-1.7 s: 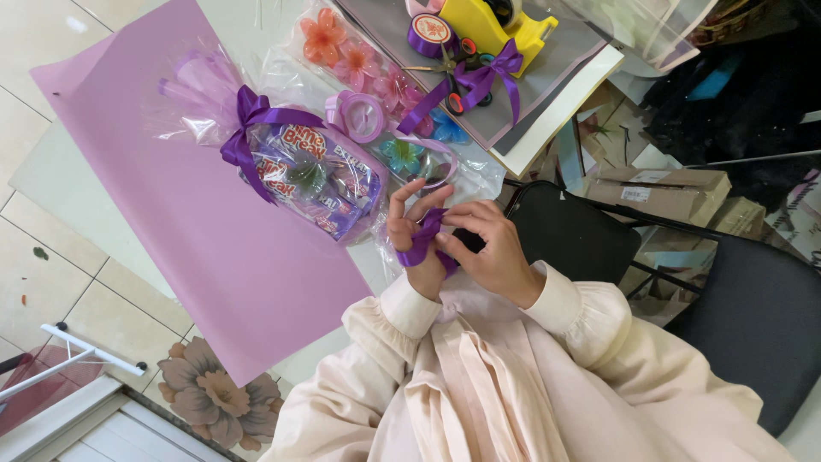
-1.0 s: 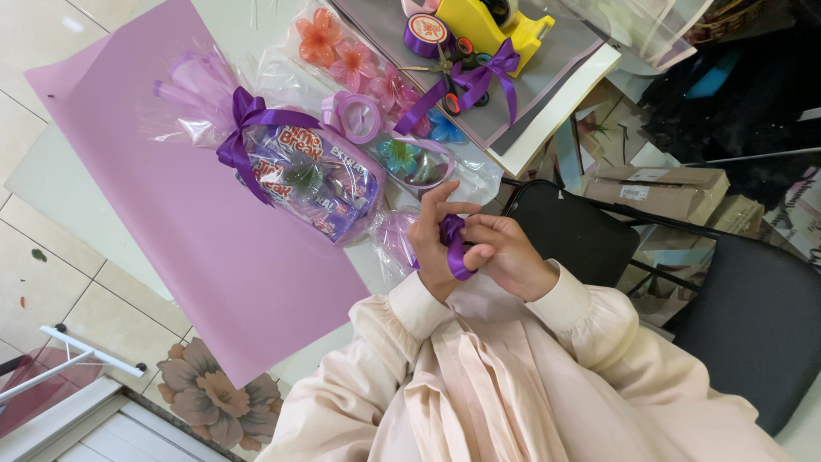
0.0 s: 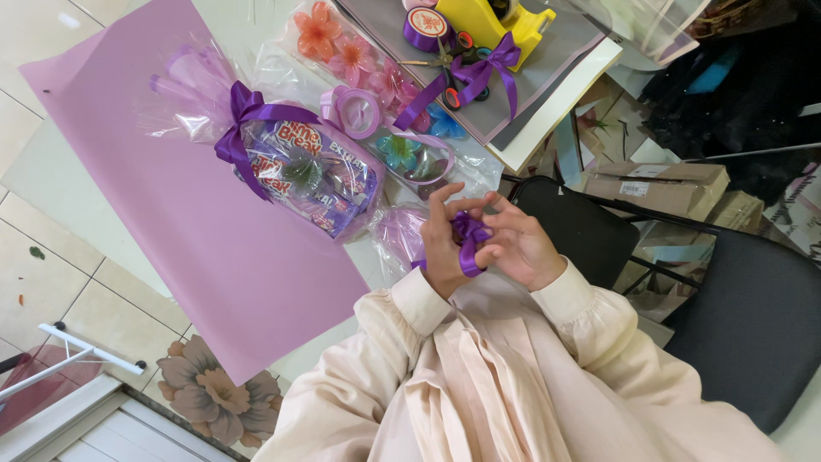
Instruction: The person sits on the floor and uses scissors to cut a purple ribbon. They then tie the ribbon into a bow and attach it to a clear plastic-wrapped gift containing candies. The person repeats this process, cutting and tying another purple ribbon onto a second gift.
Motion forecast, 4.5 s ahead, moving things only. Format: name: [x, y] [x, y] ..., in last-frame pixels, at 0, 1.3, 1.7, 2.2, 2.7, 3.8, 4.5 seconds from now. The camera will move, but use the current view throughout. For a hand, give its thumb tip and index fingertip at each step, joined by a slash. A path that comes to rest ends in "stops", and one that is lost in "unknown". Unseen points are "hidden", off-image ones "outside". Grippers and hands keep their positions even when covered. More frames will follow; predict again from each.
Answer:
purple satin ribbon bow: [468, 236] [416, 219] [402, 219] [416, 221] [409, 213] [403, 204] [421, 219]
left hand: [508, 251]/[462, 187] [363, 225]/[377, 159] [323, 214]/[387, 156] [347, 215]/[390, 157] [336, 205]/[386, 155] [331, 171]/[404, 135] [415, 283]/[423, 152]
right hand: [481, 220]/[488, 199] [450, 276]/[450, 262] [452, 261]/[450, 263] [414, 242]/[417, 232] [430, 234]/[433, 215] [410, 285]/[458, 282] [484, 250]/[480, 242]

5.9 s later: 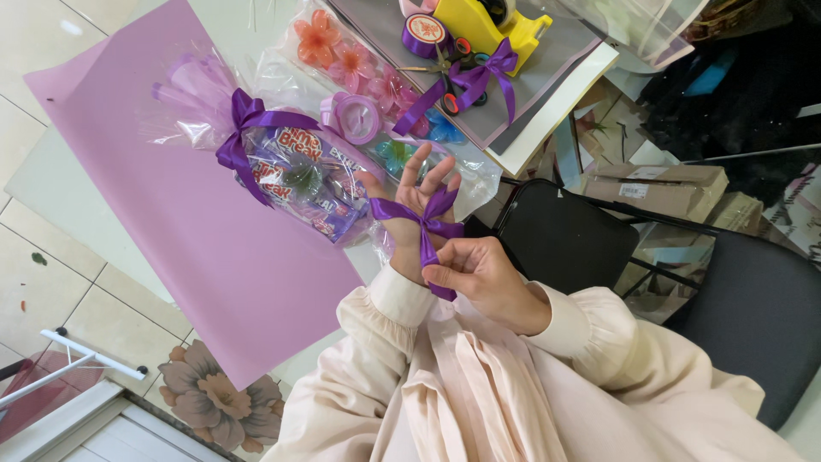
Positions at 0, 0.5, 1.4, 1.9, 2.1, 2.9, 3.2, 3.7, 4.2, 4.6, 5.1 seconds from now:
purple satin ribbon bow: [423, 221] [407, 210] [471, 224] [471, 241] [469, 244] [474, 248] [454, 224] [451, 217] [456, 216] [465, 244] [464, 246]
left hand: [363, 183]/[422, 148] [333, 174]/[420, 115] [472, 212]/[467, 205] [481, 234]/[474, 239] [479, 238]/[467, 242] [485, 248]/[481, 227] [440, 212]/[442, 210] [454, 221]/[439, 205] [471, 233]/[446, 199] [456, 257]/[461, 236] [455, 268]/[457, 230]
right hand: [420, 272]/[422, 271] [436, 349]/[446, 308] [479, 210]/[487, 215] [467, 239]/[476, 195] [477, 214]/[475, 209] [479, 210]/[477, 208] [501, 194]/[512, 201] [459, 237]/[467, 233] [462, 251]/[469, 248] [505, 239]/[510, 228] [479, 220]/[456, 189]

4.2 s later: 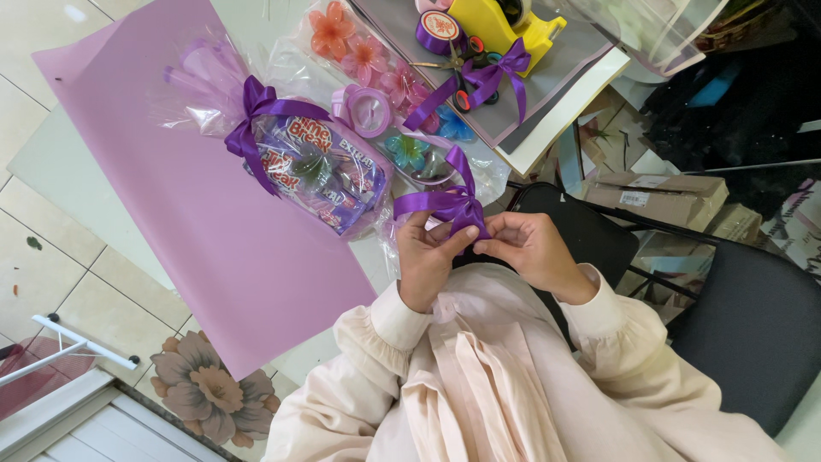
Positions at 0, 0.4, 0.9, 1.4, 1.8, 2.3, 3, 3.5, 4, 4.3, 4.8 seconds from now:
purple satin ribbon bow: [466, 210] [475, 238] [473, 241] [483, 216] [470, 222] [466, 220] [466, 218] [465, 219] [475, 222] [462, 215] [455, 210]
left hand: [480, 228]/[456, 193] [465, 251]/[471, 230] [463, 262]/[467, 224] [428, 218]/[431, 244] [476, 227]/[469, 229] [467, 217]/[465, 224] [471, 218]/[467, 226] [469, 218]/[468, 221] [475, 227]/[470, 224] [457, 211]/[459, 213] [451, 208]/[454, 213]
right hand: [471, 246]/[477, 243] [515, 235]/[520, 224] [490, 214]/[467, 184] [490, 209]/[513, 201] [493, 226]/[499, 207] [491, 218]/[503, 217] [497, 216]/[489, 204] [498, 236]/[486, 205] [500, 234]/[487, 194] [477, 239]/[473, 216] [523, 211]/[523, 198]

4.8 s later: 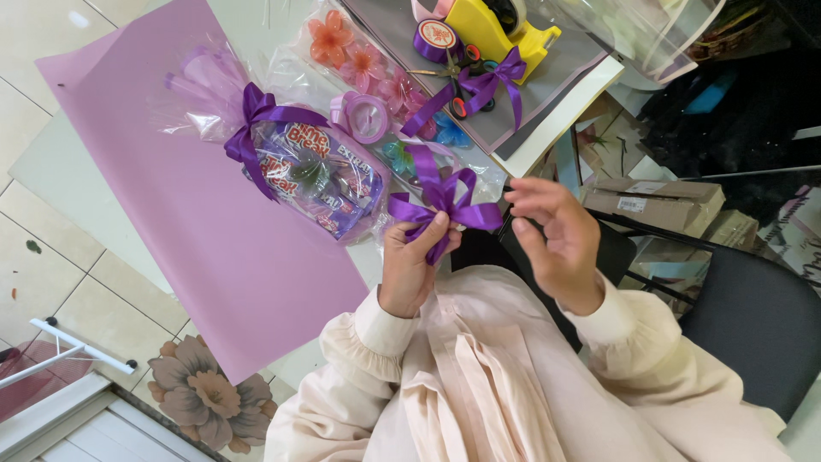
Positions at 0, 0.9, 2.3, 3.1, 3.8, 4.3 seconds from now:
purple satin ribbon bow: [449, 216] [440, 215] [377, 226] [371, 219] stops
left hand: [444, 214]/[448, 218] [424, 227]/[390, 217] [374, 241]/[343, 244] [376, 228]/[360, 228] [377, 227]/[319, 229] [355, 244]/[324, 243]
right hand: [514, 217]/[515, 205] [448, 211]/[458, 198] [390, 222]/[389, 193] [376, 210]/[377, 196] [374, 192]/[384, 175] [386, 213]/[386, 196]

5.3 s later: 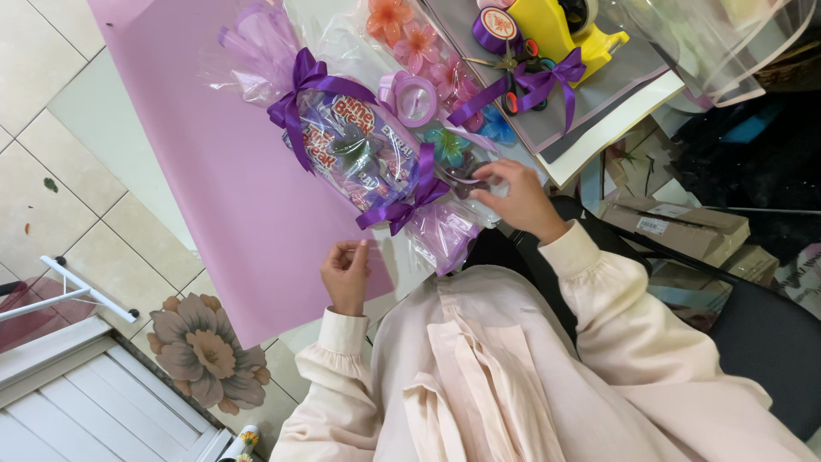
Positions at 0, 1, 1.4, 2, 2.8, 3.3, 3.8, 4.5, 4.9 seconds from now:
purple satin ribbon bow: [414, 201] [413, 199] [454, 190] [458, 173] [505, 139] [504, 185] [485, 233] [479, 158] [474, 164]
black and red scissors: [508, 71] [508, 71] [508, 71] [508, 81] [512, 152] [526, 193] [582, 190] [515, 203] [522, 211]
left hand: [366, 242]/[362, 247] [413, 220]/[407, 215] [467, 199]/[454, 174] [465, 178]/[458, 162] [532, 144]/[520, 115] [523, 191]/[520, 168] [491, 221]/[493, 160] [492, 195]/[504, 189] [496, 197]/[502, 185]
right hand: [474, 192]/[474, 177] [415, 211]/[420, 199] [463, 203]/[463, 195] [501, 111]/[514, 104] [545, 174]/[540, 175] [515, 226]/[512, 183] [549, 208]/[563, 185] [500, 221]/[505, 204] [506, 210]/[521, 204]

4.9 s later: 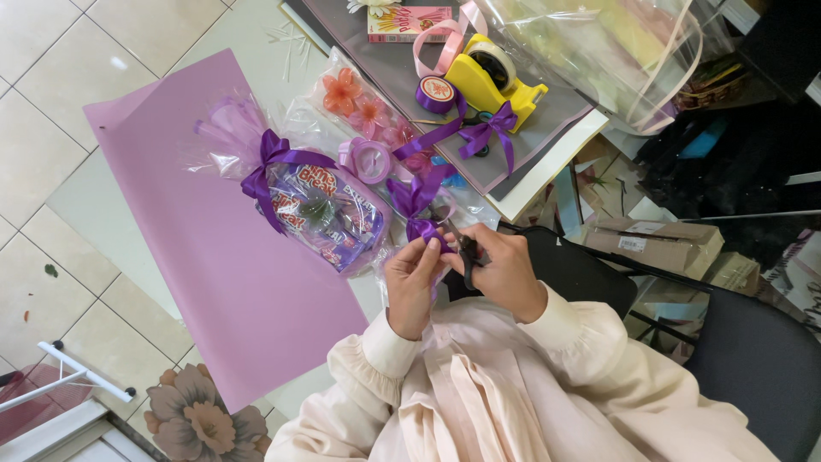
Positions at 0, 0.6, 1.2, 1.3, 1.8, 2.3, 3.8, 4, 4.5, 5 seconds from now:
purple satin ribbon bow: [417, 212] [414, 217] [398, 219] [397, 219] [374, 217] [378, 216] [414, 229] [411, 232] [402, 227] [425, 241]
black and red scissors: [463, 249] [459, 255] [464, 235] [468, 236] [471, 266] [457, 266] [465, 211] [458, 227] [474, 223] [461, 252]
left hand: [438, 239]/[444, 228] [433, 242]/[433, 225] [439, 250]/[414, 221] [431, 249]/[407, 222] [414, 237]/[381, 217] [421, 237]/[387, 218] [422, 290]/[409, 234] [424, 289]/[411, 230] [416, 287]/[401, 231] [430, 248]/[455, 245]
right hand: [443, 251]/[454, 244] [444, 262]/[456, 255] [446, 260]/[454, 247] [447, 260]/[458, 247] [459, 297]/[470, 272] [451, 277]/[464, 266] [448, 241]/[450, 226] [441, 257]/[447, 241] [450, 249]/[458, 235] [440, 272]/[443, 255]

